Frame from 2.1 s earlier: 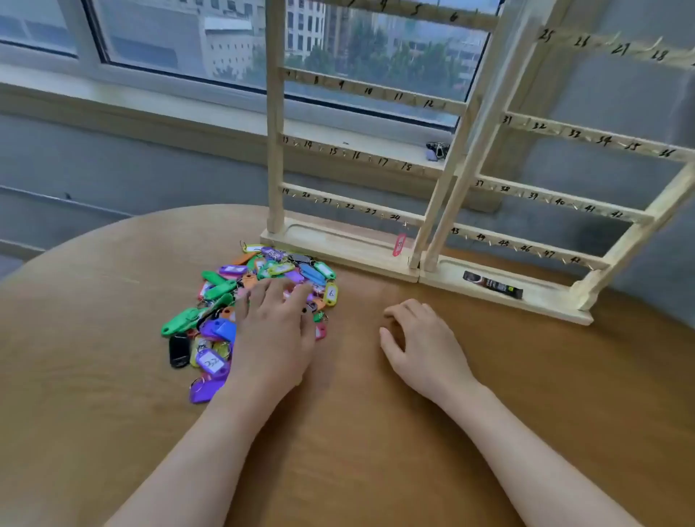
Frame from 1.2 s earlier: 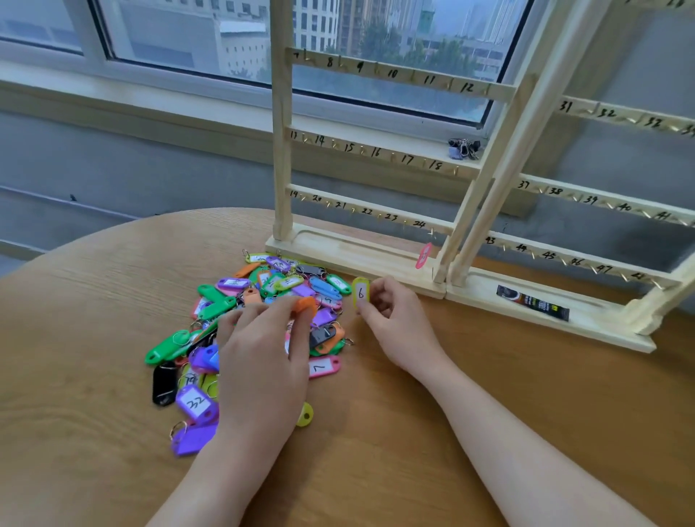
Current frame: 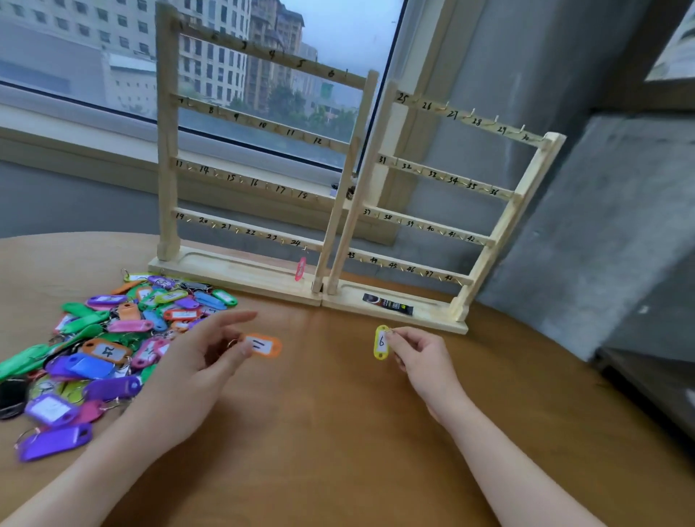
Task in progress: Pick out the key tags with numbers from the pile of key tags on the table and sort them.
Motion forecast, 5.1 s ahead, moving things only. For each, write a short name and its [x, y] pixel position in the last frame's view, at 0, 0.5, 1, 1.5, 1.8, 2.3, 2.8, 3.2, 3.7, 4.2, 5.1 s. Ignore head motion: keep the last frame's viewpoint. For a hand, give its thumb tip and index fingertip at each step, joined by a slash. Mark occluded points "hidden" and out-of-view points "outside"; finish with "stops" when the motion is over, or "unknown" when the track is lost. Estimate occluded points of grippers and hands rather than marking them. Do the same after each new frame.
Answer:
yellow key tag numbered 6: [381, 342] [441, 355] [431, 353] stops
orange key tag numbered 11: [262, 346] [300, 399] [337, 401] [377, 407] [311, 395] [297, 400] stops
purple key tag numbered 5: hidden hidden hidden hidden hidden hidden hidden [201, 325] [200, 317] [211, 306] [358, 338]
red key tag numbered 29: [181, 314] [181, 314] [181, 314] [181, 314] [181, 314] [181, 314] [181, 314] [181, 314] [176, 313] [169, 309] [208, 330]
left hand: [252, 344]/[264, 320] [287, 387]/[304, 380] [325, 386]/[334, 392] [375, 383]/[385, 391] [311, 371]/[320, 376] [280, 373]/[289, 363] [165, 312]/[167, 311] [179, 307]/[183, 305] [177, 309]/[172, 309] [167, 307]/[165, 300] [214, 335]/[219, 307]
right hand: [389, 333]/[380, 341] [446, 347]/[441, 360] [436, 340]/[438, 352] [453, 345]/[445, 362] [448, 351]/[444, 362] [442, 350]/[435, 358] [249, 322]/[243, 326] [198, 329]/[204, 321] [188, 320]/[202, 311] [220, 293]/[212, 311] [365, 330]/[360, 343]

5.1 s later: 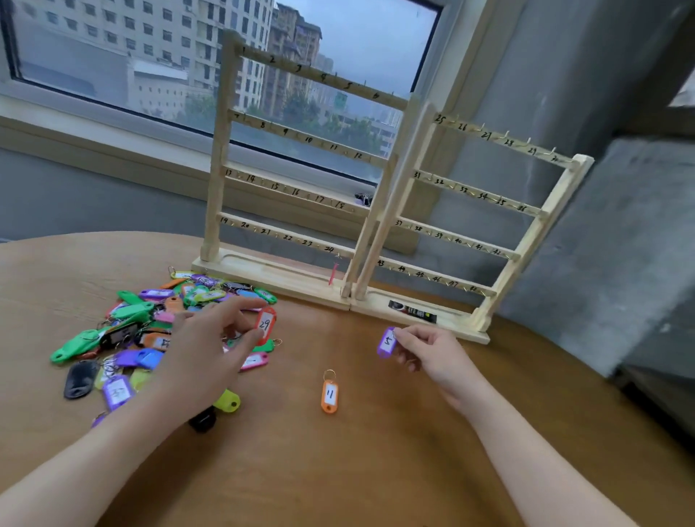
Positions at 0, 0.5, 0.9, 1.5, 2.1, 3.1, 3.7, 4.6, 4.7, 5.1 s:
purple key tag numbered 5: [388, 341] [432, 351] [440, 354] [434, 360] stops
red key tag numbered 29: [264, 325] [304, 362] [368, 430] [440, 475] [599, 503] [614, 492] stops
purple key tag numbered 32: [117, 392] [117, 392] [117, 392] [117, 392] [117, 392] [117, 392] [117, 392] [108, 400] [110, 402] [81, 406]
left hand: [262, 331]/[271, 304] [295, 368]/[307, 357] [366, 430]/[369, 435] [448, 458]/[461, 448] [621, 501]/[623, 490] [309, 431]/[315, 443] [120, 408]/[120, 413] [121, 406]/[118, 370] [123, 409]/[116, 384] [91, 397]/[92, 391]
right hand: [395, 334]/[389, 345] [437, 338]/[435, 349] [442, 340]/[445, 353] [464, 333]/[463, 347] [657, 444]/[653, 462] [508, 393]/[497, 412] [268, 357]/[258, 353] [250, 357]/[254, 343] [250, 356]/[256, 343] [251, 364]/[261, 380]

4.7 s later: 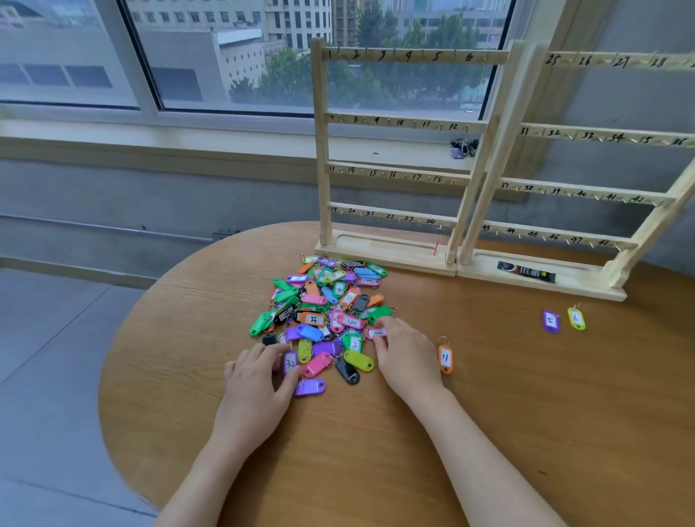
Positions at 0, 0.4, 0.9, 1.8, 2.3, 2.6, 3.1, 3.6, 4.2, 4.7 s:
pink key tag numbered 7: [376, 332] [380, 339] [476, 362] [616, 401] [626, 358] [622, 328] [615, 326] [608, 324] stops
purple key tag numbered 32: [290, 362] [277, 366] [415, 409] [548, 499] stops
green key tag numbered 2: [353, 342] [353, 342] [353, 342] [353, 342] [353, 342] [353, 342] [353, 342] [353, 342] [353, 346] [353, 358]
pink key tag numbered 13: [317, 365] [317, 365] [317, 365] [317, 365] [317, 365] [317, 365] [317, 365] [320, 363] [306, 350] [310, 348]
left hand: [299, 367]/[290, 350] [280, 360]/[282, 358] [411, 397]/[410, 410] [555, 480]/[551, 480] [549, 441]/[547, 459] [530, 415]/[532, 440] [473, 417]/[473, 425] [322, 364]/[310, 356] [309, 358]/[304, 363] [304, 361]/[310, 342]
right hand: [375, 328]/[377, 315] [377, 334]/[386, 346] [485, 347]/[485, 377] [635, 394]/[616, 413] [639, 348]/[626, 347] [635, 314]/[620, 314] [587, 288]/[580, 293] [376, 339]/[376, 346] [355, 339]/[364, 347] [355, 338]/[362, 342]

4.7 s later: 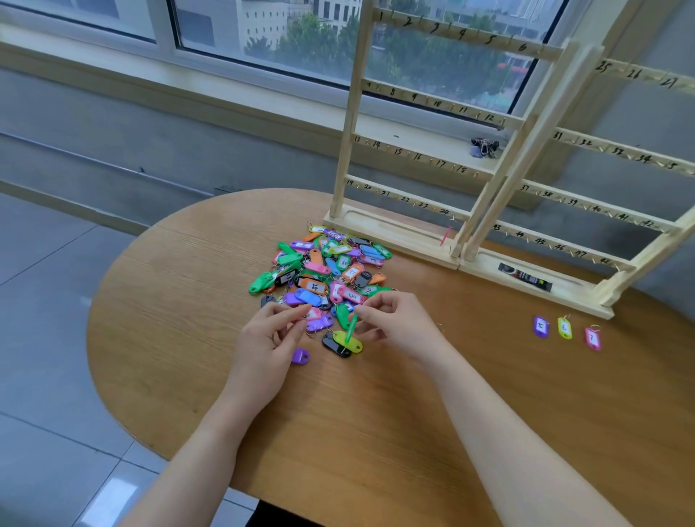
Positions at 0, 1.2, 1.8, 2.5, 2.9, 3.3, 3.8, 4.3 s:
green key tag numbered 2: [351, 329] [452, 357] [523, 382] [552, 349] [505, 309] [478, 302] stops
pink key tag numbered 13: [311, 313] [330, 329] [469, 361] [510, 371] stops
left hand: [304, 323]/[312, 307] [332, 337]/[332, 331] [470, 354]/[472, 362] [509, 361]/[498, 370] [519, 361]/[502, 370] [445, 339]/[451, 346] [315, 324]/[311, 331] [317, 336]/[313, 324]
right hand: [356, 310]/[362, 316] [465, 345]/[457, 347] [530, 377]/[536, 387] [563, 344]/[552, 342] [512, 298]/[501, 300] [479, 297]/[472, 295] [432, 271]/[426, 273] [337, 313]/[352, 308]

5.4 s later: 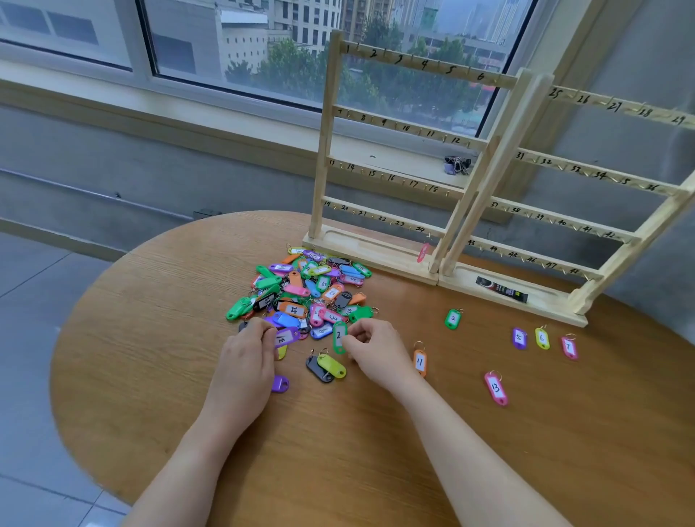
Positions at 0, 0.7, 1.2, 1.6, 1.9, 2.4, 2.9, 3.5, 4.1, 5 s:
second green key tag numbered 2: [341, 338] [406, 335] [452, 325] [459, 318] stops
purple key tag numbered 31: [285, 338] [288, 337] [341, 357] [400, 360] [422, 370] [459, 427] [453, 462] [451, 483] stops
yellow key tag numbered 14: [331, 365] [331, 365] [331, 365] [331, 365] [331, 365] [331, 365] [331, 365] [331, 365] [329, 363] [346, 359]
purple key tag numbered 13: [279, 384] [279, 384] [279, 384] [279, 384] [279, 384] [279, 384] [279, 384] [279, 384] [277, 387] [292, 375]
left hand: [267, 328]/[271, 345] [279, 340]/[283, 340] [335, 355]/[336, 345] [389, 352]/[402, 348] [410, 354]/[433, 356] [460, 415]/[477, 413] [461, 449]/[474, 453] [399, 428]/[406, 423] [273, 396]/[275, 379] [291, 383]/[300, 382]
right hand: [344, 340]/[345, 344] [410, 333]/[408, 344] [458, 322]/[454, 328] [466, 314]/[464, 323] [467, 312]/[466, 323] [480, 319]/[482, 332] [518, 358]/[516, 375] [436, 352]/[436, 367] [329, 362]/[338, 364] [339, 360]/[345, 368]

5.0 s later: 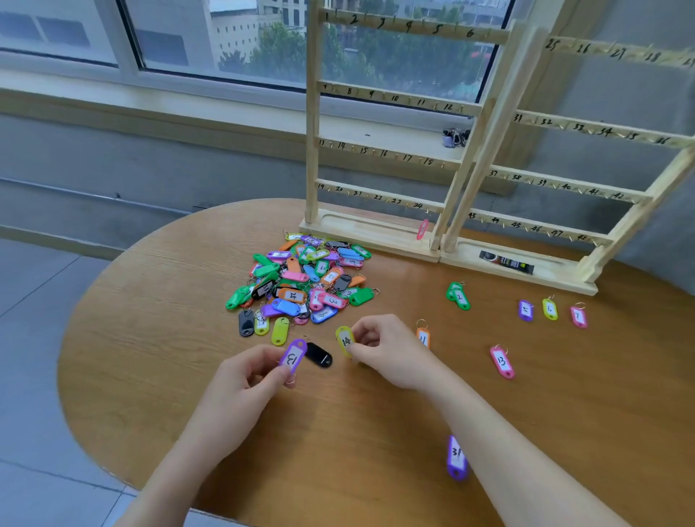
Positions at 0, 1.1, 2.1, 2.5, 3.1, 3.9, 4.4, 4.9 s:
yellow key tag numbered 14: [346, 340] [473, 377] [543, 370] [541, 367] [534, 369] stops
purple key tag numbered 13: [292, 359] [411, 390] [502, 361] stops
yellow-green key tag: [280, 330] [280, 330] [280, 330] [280, 330] [280, 330] [280, 330] [295, 325] [300, 325]
left hand: [291, 366]/[299, 365] [407, 379]/[413, 388] [496, 346]/[503, 347] [497, 345]/[503, 344] [398, 350]/[407, 340] [298, 347]/[281, 327] [267, 328]/[268, 335] [299, 339]/[296, 330]
right hand: [339, 341]/[346, 349] [474, 377]/[474, 383] [554, 365]/[545, 372] [549, 363]/[548, 376] [540, 348]/[547, 359] [306, 348]/[315, 340] [341, 334]/[324, 341] [323, 352]/[319, 344]

